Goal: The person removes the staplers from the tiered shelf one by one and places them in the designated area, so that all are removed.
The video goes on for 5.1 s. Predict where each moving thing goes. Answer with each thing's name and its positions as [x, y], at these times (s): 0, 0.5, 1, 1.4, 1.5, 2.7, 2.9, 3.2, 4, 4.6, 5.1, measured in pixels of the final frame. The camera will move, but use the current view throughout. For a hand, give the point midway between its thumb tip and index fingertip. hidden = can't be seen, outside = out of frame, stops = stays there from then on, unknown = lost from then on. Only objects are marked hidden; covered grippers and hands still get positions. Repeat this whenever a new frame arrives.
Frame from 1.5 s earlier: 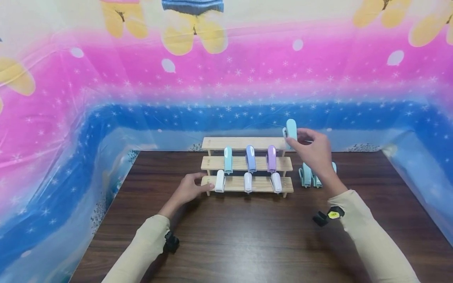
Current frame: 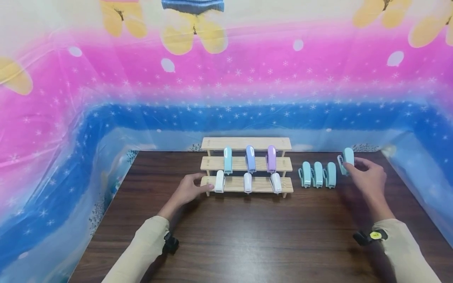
teal stapler: [348, 160] [345, 169] [343, 174] stops
right hand: [339, 159] [337, 167] [336, 172] [337, 171] [338, 169] [290, 156] [279, 157] [271, 157] [265, 159] stops

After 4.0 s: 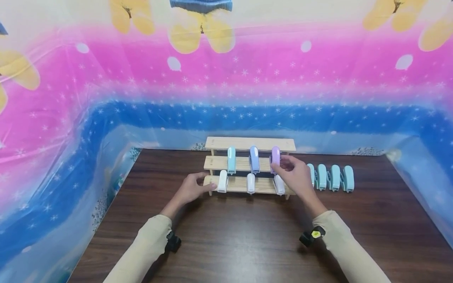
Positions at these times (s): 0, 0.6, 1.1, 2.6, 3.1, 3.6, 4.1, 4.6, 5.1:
pink-purple stapler: [275, 159] [275, 159] [274, 158] [320, 158] [346, 157] [362, 159] [366, 164] [366, 174] [363, 178]
right hand: [268, 160] [267, 160] [267, 160] [313, 159] [337, 157] [353, 157] [358, 164] [360, 171] [356, 175]

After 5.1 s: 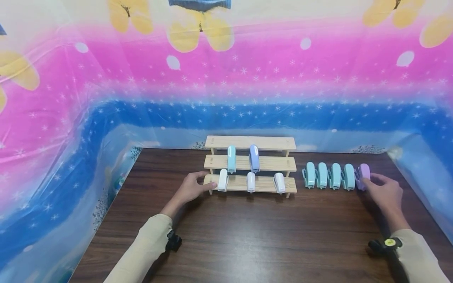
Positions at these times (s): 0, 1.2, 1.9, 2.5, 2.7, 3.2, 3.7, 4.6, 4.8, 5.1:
lavender-blue stapler: [255, 158] [255, 158] [255, 158] [255, 158] [255, 158] [255, 158] [254, 158] [256, 159] [260, 158] [264, 157]
right hand: [357, 173] [346, 154] [301, 153] [263, 155] [257, 155] [250, 155] [248, 155] [251, 158] [254, 158] [258, 157]

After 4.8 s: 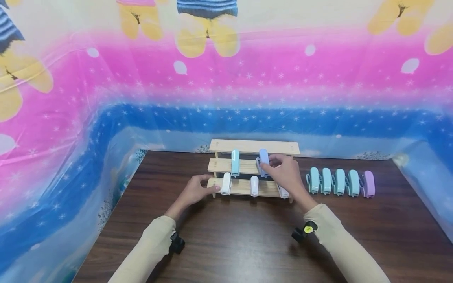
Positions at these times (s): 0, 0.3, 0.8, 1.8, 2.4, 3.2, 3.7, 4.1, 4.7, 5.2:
lavender-blue stapler: [263, 162] [268, 161] [284, 161] [334, 161] [366, 163] [391, 171] [389, 180] [385, 183] stops
right hand: [258, 161] [261, 161] [277, 159] [327, 159] [358, 161] [380, 169] [380, 177] [376, 180] [377, 177] [363, 165]

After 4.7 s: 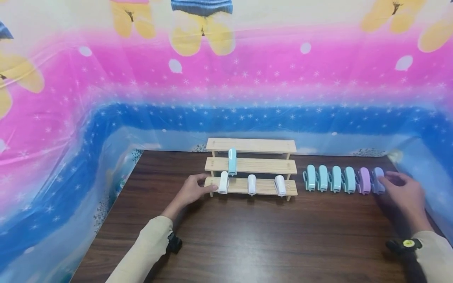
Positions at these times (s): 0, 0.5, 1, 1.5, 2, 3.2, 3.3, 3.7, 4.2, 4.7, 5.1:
right hand: [372, 174] [359, 162] [328, 156] [292, 155] [264, 156] [231, 159] [229, 159] [227, 161] [226, 161] [227, 162] [229, 164]

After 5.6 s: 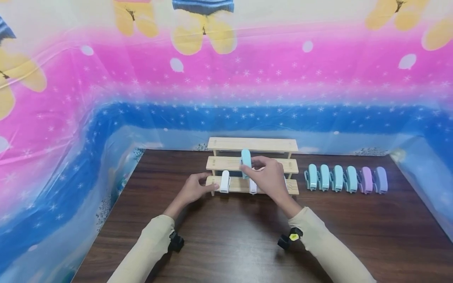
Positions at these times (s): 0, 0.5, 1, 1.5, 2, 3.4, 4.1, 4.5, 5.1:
teal stapler: [246, 163] [262, 162] [284, 163] [310, 164] [342, 167] [403, 169] [398, 177] [396, 180] [394, 180]
right hand: [239, 163] [255, 162] [276, 162] [303, 164] [334, 166] [393, 169] [390, 176] stops

